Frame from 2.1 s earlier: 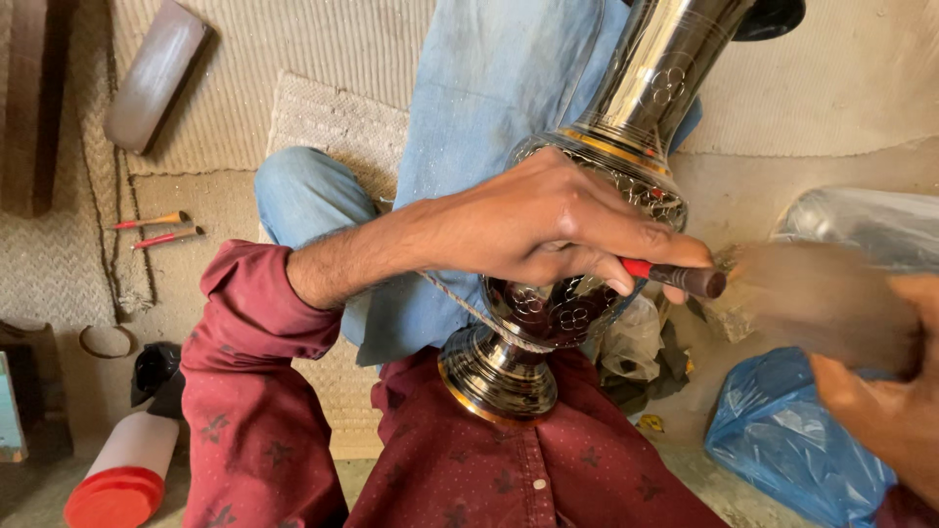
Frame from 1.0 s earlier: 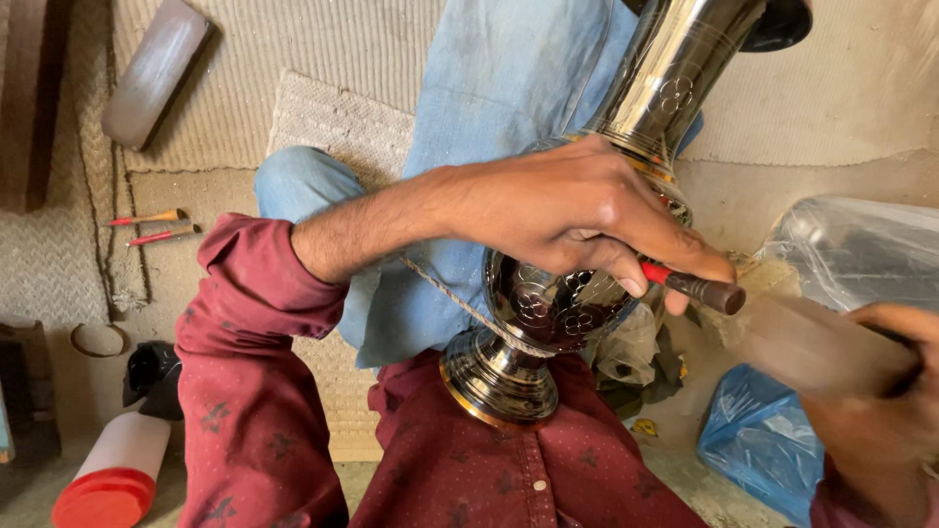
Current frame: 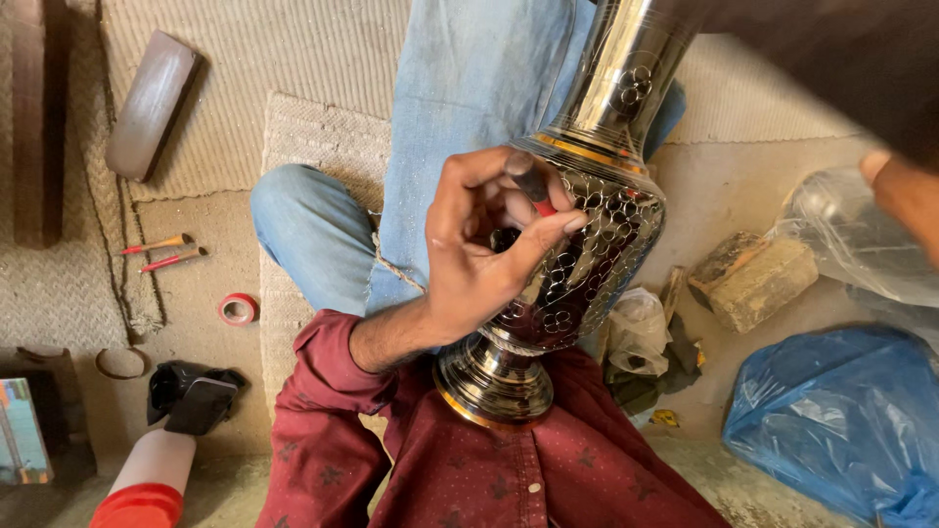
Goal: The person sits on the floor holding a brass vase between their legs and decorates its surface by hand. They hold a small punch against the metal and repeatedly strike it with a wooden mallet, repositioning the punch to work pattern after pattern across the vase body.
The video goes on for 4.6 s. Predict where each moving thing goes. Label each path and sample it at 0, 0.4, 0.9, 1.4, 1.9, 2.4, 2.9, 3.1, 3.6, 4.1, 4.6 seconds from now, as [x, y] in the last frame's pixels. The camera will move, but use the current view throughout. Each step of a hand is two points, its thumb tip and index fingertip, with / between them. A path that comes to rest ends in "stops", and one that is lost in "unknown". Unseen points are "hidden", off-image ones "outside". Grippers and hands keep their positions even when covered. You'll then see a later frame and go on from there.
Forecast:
small metal punch with red band: [538, 198] [603, 195] [674, 254] [659, 317] [610, 179] [592, 211] [554, 201] [550, 207] [637, 209] [675, 264] [674, 299]
dark wooden mallet stick: [844, 66] [831, 90] [868, 268] [880, 409] [867, 256] [734, 160] [706, 115] [855, 72] [844, 122] [791, 265] [790, 359]
left hand: [574, 220]/[524, 174] [601, 234]/[607, 152] [638, 273]/[706, 221] [620, 329]/[719, 328] [615, 227]/[631, 137] [594, 228]/[595, 167] [584, 225]/[541, 178] [584, 229]/[536, 188] [621, 245]/[635, 174] [618, 270]/[713, 242] [649, 305]/[740, 294]
right hand: [833, 169]/[835, 137] [823, 202]/[818, 169] [814, 318]/[822, 296] [782, 336]/[818, 336] [800, 271]/[829, 246] [799, 207]/[810, 178] [791, 196]/[803, 169] [822, 218]/[836, 193] [810, 236]/[825, 217] [790, 324]/[813, 323] [712, 325]/[740, 325]

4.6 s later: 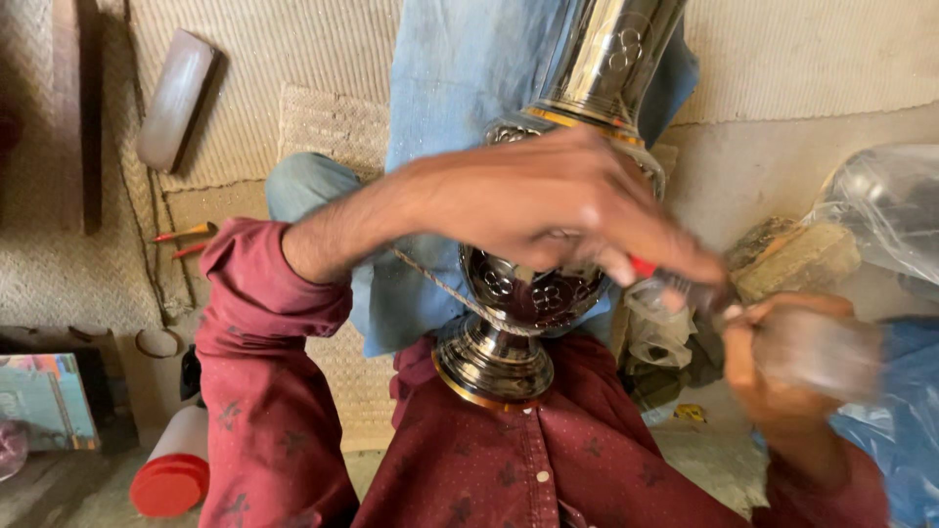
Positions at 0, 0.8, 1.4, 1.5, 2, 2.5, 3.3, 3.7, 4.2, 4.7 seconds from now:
small metal punch with red band: [669, 279] outside [488, 195] [532, 158] [683, 216] [675, 242] [677, 228] [682, 228] [622, 236] [635, 249]
dark wooden mallet stick: [814, 349] [767, 375] [772, 313] [783, 257] [847, 316] [873, 271] [887, 278] [853, 224] [885, 270] [838, 234]
left hand: [645, 286]/[737, 271] outside [524, 220]/[509, 169] [546, 200]/[537, 118] [640, 257]/[735, 186] [639, 270]/[741, 221] [643, 253]/[720, 194] [649, 242]/[737, 186] [606, 280]/[648, 200] [612, 287]/[668, 215]
right hand: [730, 313]/[759, 313] [597, 294]/[740, 317] [603, 297]/[683, 252] [635, 299]/[703, 245] [725, 321]/[873, 304] [795, 296]/[858, 272] [810, 280]/[831, 284] [793, 300]/[848, 285] [786, 307]/[899, 283] [868, 311]/[907, 294]

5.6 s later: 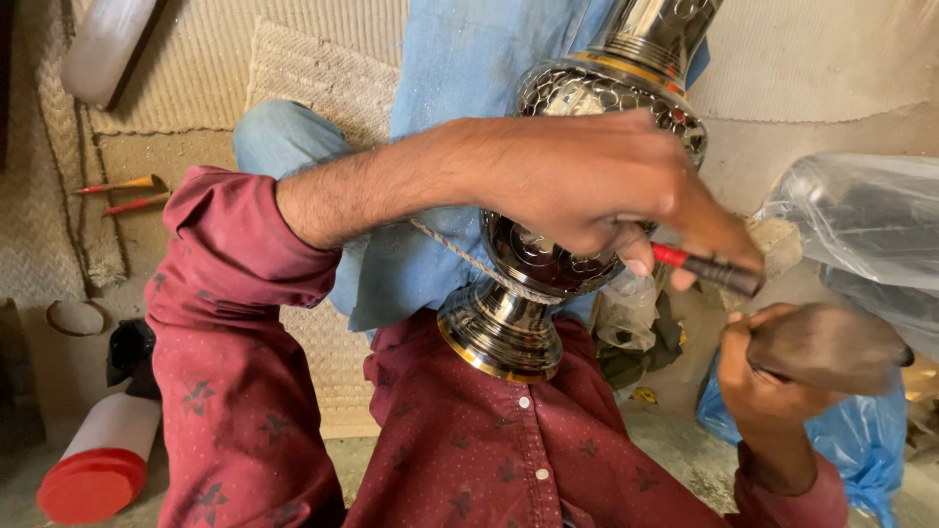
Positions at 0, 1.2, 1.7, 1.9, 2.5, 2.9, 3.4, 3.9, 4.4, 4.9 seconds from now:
small metal punch with red band: [698, 265] [649, 195] [554, 185] [556, 187] [672, 207] [678, 263] [688, 261] [673, 286] [656, 205] [560, 167]
dark wooden mallet stick: [829, 349] [899, 123] [734, 67] [701, 80] outside [915, 362] [915, 348] [916, 413] [929, 257] [715, 95]
left hand: [639, 285]/[737, 281] [601, 212]/[670, 147] [576, 207]/[557, 151] [584, 210]/[547, 162] [644, 248]/[704, 171] [630, 290]/[734, 257] [644, 296]/[777, 272] [624, 296]/[739, 309] [619, 222]/[678, 169] [580, 200]/[565, 141]
right hand: [746, 324]/[889, 336] [823, 236]/[855, 180] [848, 158]/[775, 70] [851, 139]/[780, 39] [864, 293]/[905, 291] [791, 322]/[849, 319] [790, 321]/[913, 319] [809, 321]/[864, 329] [826, 274]/[863, 269] [807, 145]/[783, 80]

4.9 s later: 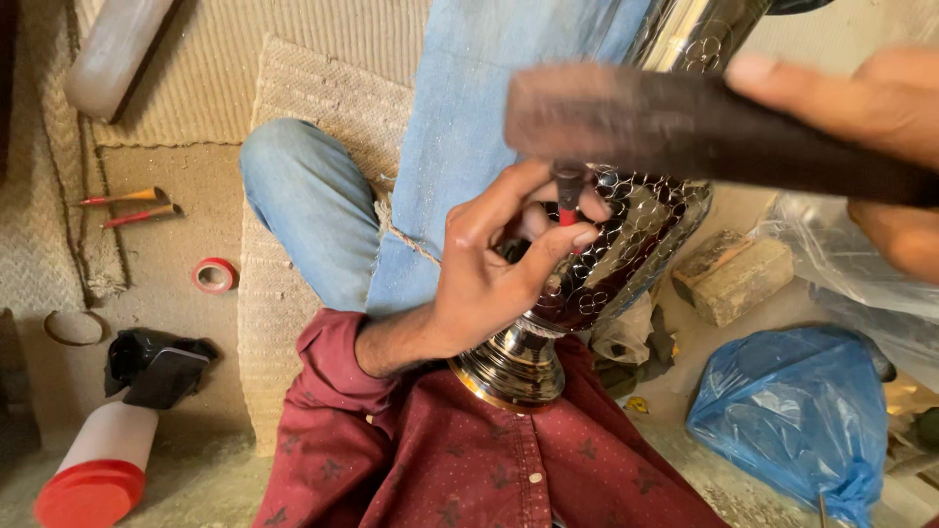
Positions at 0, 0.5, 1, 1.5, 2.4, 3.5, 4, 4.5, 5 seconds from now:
small metal punch with red band: [568, 202] [550, 195] [681, 274] [660, 310] [658, 324] [665, 245] [570, 194] [532, 196] [536, 207]
dark wooden mallet stick: [719, 132] [704, 138] [892, 334] [823, 417] [782, 392] [918, 256] [723, 132] [670, 107] [657, 120]
left hand: [586, 234]/[573, 178] [585, 227]/[554, 161] [640, 302]/[733, 252] [609, 323]/[714, 325] [607, 310]/[702, 360] [632, 260]/[690, 216] [584, 222]/[579, 152] [563, 218]/[525, 166] [557, 219]/[520, 168]
right hand: [806, 185]/[785, 122] [841, 197]/[780, 103] [822, 360]/[879, 317] [810, 385]/[843, 367] [837, 356]/[854, 376] [830, 297]/[856, 275] [839, 167]/[794, 91] [853, 108]/[688, 59] [803, 131]/[694, 66]

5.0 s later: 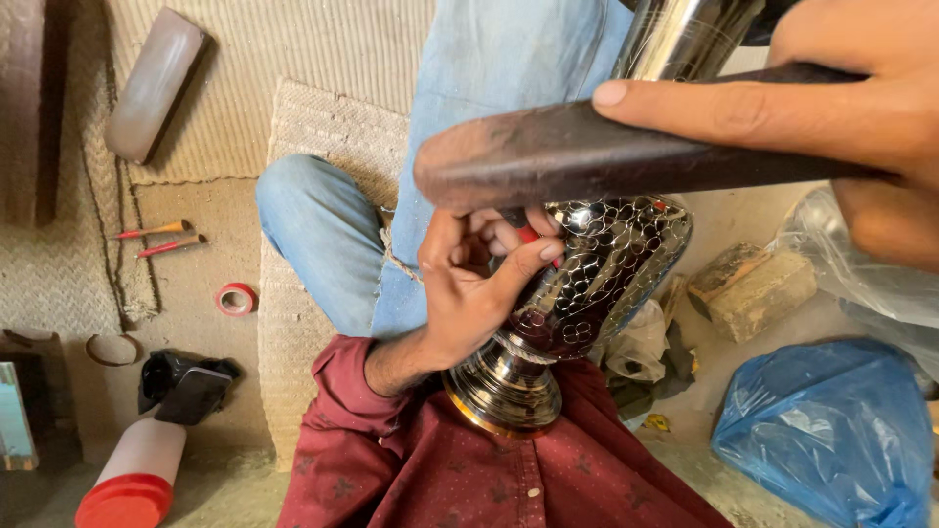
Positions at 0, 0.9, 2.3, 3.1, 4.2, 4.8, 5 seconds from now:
small metal punch with red band: [528, 235] [627, 256] [528, 202] [578, 201] [642, 255] [651, 272] [645, 244]
dark wooden mallet stick: [646, 147] [916, 151] [652, 113] [770, 65] [786, 261] [799, 276] [798, 233]
left hand: [550, 246]/[511, 198] [594, 278]/[649, 234] [561, 226]/[526, 172] [585, 236]/[587, 166] [618, 290]/[677, 243] [618, 291]/[688, 249] [623, 270]/[676, 216]
right hand: [795, 154]/[677, 96] [841, 257]/[888, 201] [835, 118]/[672, 39] [852, 196]/[791, 61] [847, 311]/[860, 306] [855, 317]/[866, 318] [844, 273]/[859, 278]

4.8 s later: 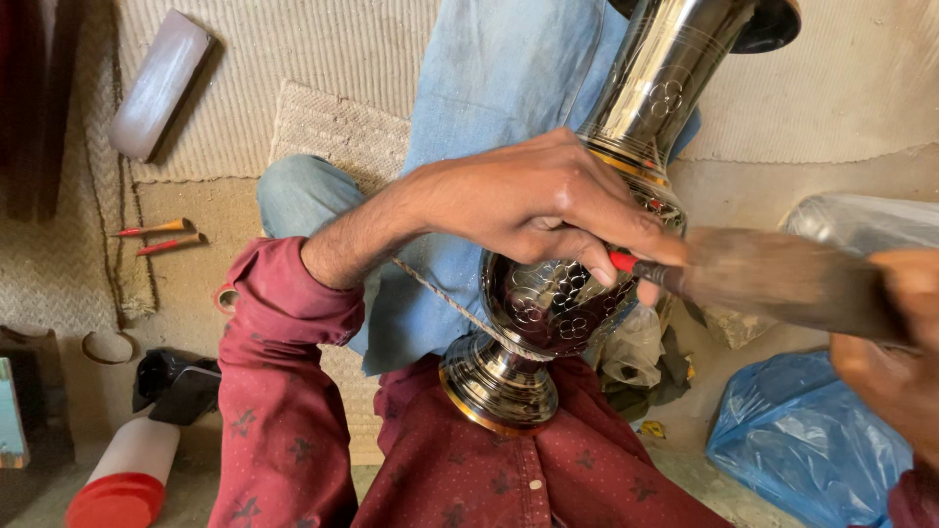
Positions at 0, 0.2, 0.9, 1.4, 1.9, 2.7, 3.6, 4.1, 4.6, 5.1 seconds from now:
small metal punch with red band: [646, 270] [639, 241] [553, 179] [552, 193] [618, 211] [638, 226] [649, 221] [618, 171] [697, 249] [689, 274]
dark wooden mallet stick: [792, 282] [790, 238] [707, 100] [693, 107] [768, 159] [877, 166] [797, 194] [856, 170] [824, 325] [788, 300]
left hand: [613, 289]/[681, 247] [617, 268]/[669, 215] [578, 209]/[556, 146] [581, 219]/[548, 159] [611, 248]/[620, 195] [617, 253]/[657, 198] [632, 259]/[684, 183] [616, 214]/[648, 157] [663, 278]/[749, 222] [653, 290]/[754, 265]
right hand: [846, 321]/[858, 323] [836, 278]/[850, 283] [860, 178]/[771, 65] [843, 166]/[769, 67] [831, 235]/[831, 161] [829, 259]/[848, 217] [834, 272]/[847, 254] [798, 295]/[815, 281] [736, 341]/[767, 336] [788, 336]/[812, 333]

